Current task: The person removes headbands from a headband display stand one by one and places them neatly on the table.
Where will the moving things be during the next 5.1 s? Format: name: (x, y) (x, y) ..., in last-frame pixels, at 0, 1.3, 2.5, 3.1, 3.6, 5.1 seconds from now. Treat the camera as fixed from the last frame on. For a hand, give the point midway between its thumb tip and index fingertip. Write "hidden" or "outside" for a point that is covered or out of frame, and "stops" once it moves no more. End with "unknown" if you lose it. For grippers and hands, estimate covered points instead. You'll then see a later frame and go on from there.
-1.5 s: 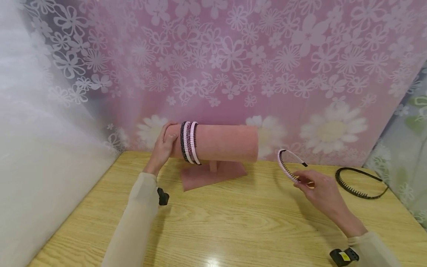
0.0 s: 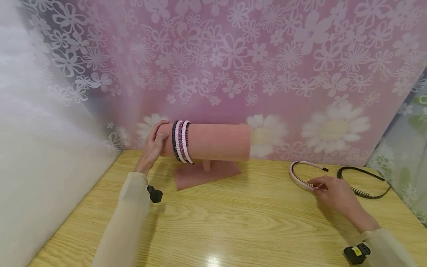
light pink toothed headband: (306, 175) (314, 179) (319, 178) stops
right hand: (313, 188) (315, 187) (284, 157) (266, 148) (251, 141) (212, 130)

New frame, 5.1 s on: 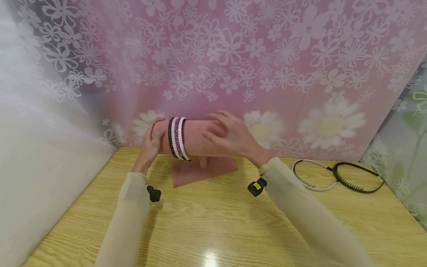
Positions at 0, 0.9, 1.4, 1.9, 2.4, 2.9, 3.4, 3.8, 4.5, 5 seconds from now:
light pink toothed headband: (181, 138) (181, 138) (181, 138) (182, 138) (184, 138) (185, 138) (188, 138) (191, 138) (194, 139) (199, 139)
right hand: (209, 126) (191, 123) (186, 127) (185, 130) (188, 131) (189, 132) (191, 132) (194, 132) (199, 133) (203, 133)

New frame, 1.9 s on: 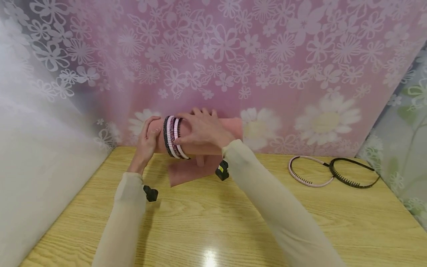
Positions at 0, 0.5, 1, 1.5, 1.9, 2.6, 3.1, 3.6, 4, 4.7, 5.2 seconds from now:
light pink toothed headband: (177, 137) (180, 137) (181, 137) (184, 137) (187, 137) (190, 137) (195, 138) (200, 138) (204, 138) (209, 138) (214, 138)
right hand: (180, 128) (184, 130) (184, 130) (187, 131) (190, 131) (194, 132) (199, 132) (203, 132) (207, 133) (212, 133) (218, 132)

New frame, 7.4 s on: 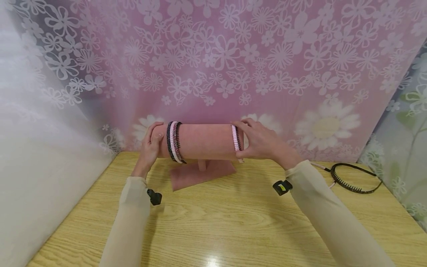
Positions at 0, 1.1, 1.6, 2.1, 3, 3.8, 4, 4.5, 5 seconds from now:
light pink toothed headband: (236, 142) (236, 138) (237, 139) (242, 137) (258, 151) (262, 169) (262, 171) (263, 173) (265, 173)
right hand: (237, 139) (244, 144) (246, 149) (252, 150) (267, 163) (269, 180) (269, 181) (267, 184) (268, 185)

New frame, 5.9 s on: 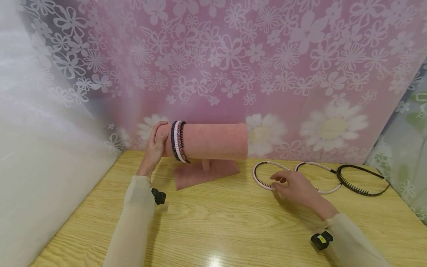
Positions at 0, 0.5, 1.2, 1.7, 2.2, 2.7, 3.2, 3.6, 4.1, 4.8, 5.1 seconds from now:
right hand: (276, 182) (278, 167) (262, 148) (247, 139) (229, 135) (215, 132) (200, 128) (191, 125) (188, 129) (185, 133) (190, 133)

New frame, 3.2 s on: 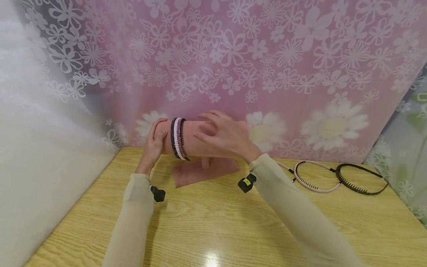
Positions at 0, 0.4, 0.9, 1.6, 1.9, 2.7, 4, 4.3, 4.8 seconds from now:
dark pink patterned headband: (179, 139) (179, 139) (180, 138) (181, 137) (186, 138) (188, 138) (198, 139) (201, 139) (205, 139)
right hand: (201, 126) (191, 123) (189, 127) (186, 131) (190, 131) (191, 133) (202, 133) (205, 134) (208, 134)

